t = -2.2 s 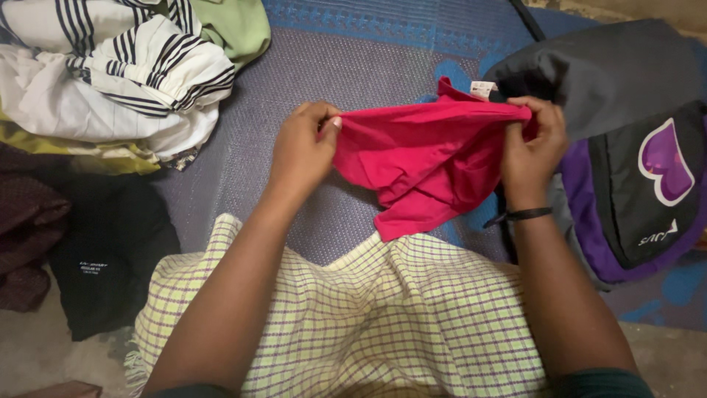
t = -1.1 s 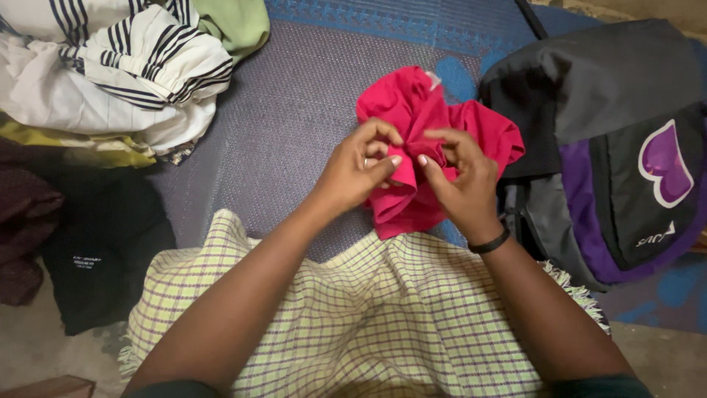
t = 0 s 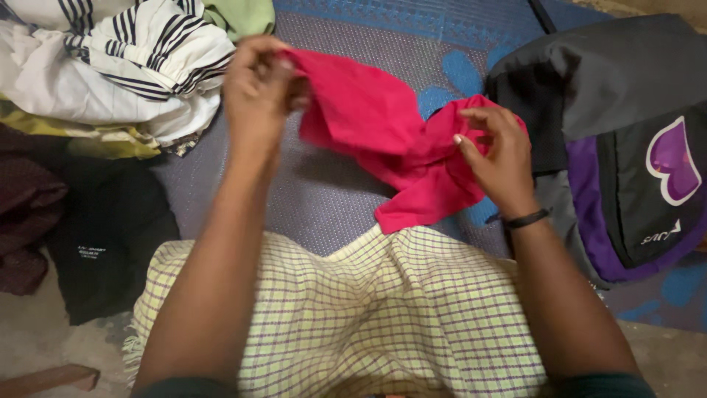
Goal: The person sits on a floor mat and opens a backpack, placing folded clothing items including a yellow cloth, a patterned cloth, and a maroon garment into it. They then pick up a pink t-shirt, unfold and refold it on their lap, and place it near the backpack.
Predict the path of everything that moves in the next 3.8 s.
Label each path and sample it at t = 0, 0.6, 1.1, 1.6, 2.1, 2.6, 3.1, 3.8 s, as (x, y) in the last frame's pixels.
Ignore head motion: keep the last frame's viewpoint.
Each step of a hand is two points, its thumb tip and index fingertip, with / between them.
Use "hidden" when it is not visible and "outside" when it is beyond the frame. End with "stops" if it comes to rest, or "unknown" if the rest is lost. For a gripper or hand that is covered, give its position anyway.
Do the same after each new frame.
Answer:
pink t-shirt: (403, 144) (349, 126) (343, 125) (358, 112) (370, 123) (362, 121) (326, 115) (364, 130)
left hand: (290, 57)/(285, 51) (171, 34)/(158, 28) (172, 38)/(159, 32) (161, 38)/(150, 35) (129, 47)/(114, 36) (101, 46)/(87, 35) (99, 49)/(85, 37) (319, 88)/(322, 80)
right hand: (456, 140)/(464, 113) (441, 153)/(473, 148) (417, 166)/(431, 185) (542, 94)/(530, 97) (608, 109)/(611, 84) (589, 120)/(615, 74) (498, 168)/(501, 138) (430, 155)/(439, 105)

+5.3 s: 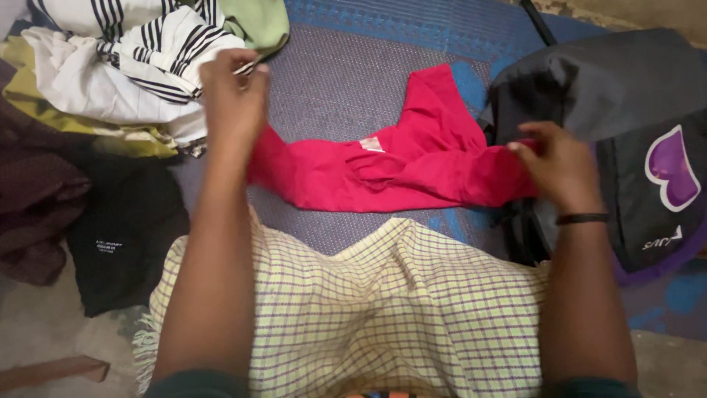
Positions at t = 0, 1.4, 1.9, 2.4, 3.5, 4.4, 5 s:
pink t-shirt: (398, 168) (392, 156) (378, 145) (373, 129) (393, 134) (397, 136) (398, 136)
left hand: (262, 71)/(249, 54) (377, 130)/(392, 117) (337, 91)/(358, 94) (298, 65)/(317, 63) (319, 85)/(331, 73) (343, 94)/(340, 70) (319, 74)/(324, 70)
right hand: (512, 145)/(525, 129) (428, 184)/(434, 155) (438, 176)/(454, 143) (494, 122)/(506, 119) (578, 114)/(561, 118) (585, 113)/(566, 117) (579, 112)/(561, 120)

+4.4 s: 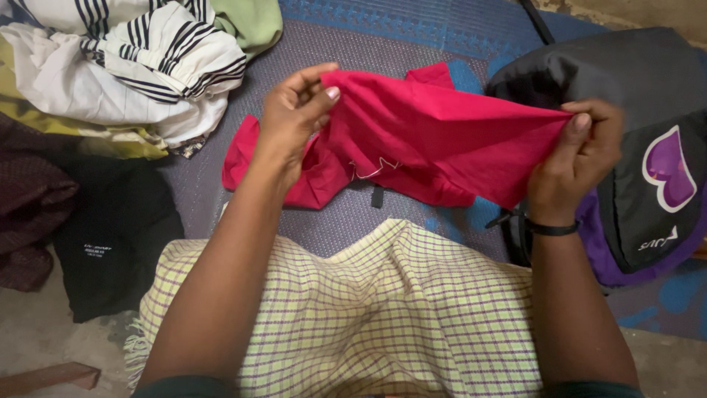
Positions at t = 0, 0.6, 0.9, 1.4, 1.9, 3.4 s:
pink t-shirt: (395, 135) (396, 135) (412, 156) (417, 157) (434, 154) (447, 154)
left hand: (340, 92)/(336, 67) (315, 71)/(321, 67) (388, 123)/(390, 114) (400, 182)/(402, 141) (357, 160)/(345, 143) (373, 126)/(375, 116)
right hand: (585, 111)/(566, 115) (579, 110)/(560, 119) (495, 138)/(528, 103) (479, 139)/(480, 141) (566, 111)/(553, 138) (599, 124)/(570, 134)

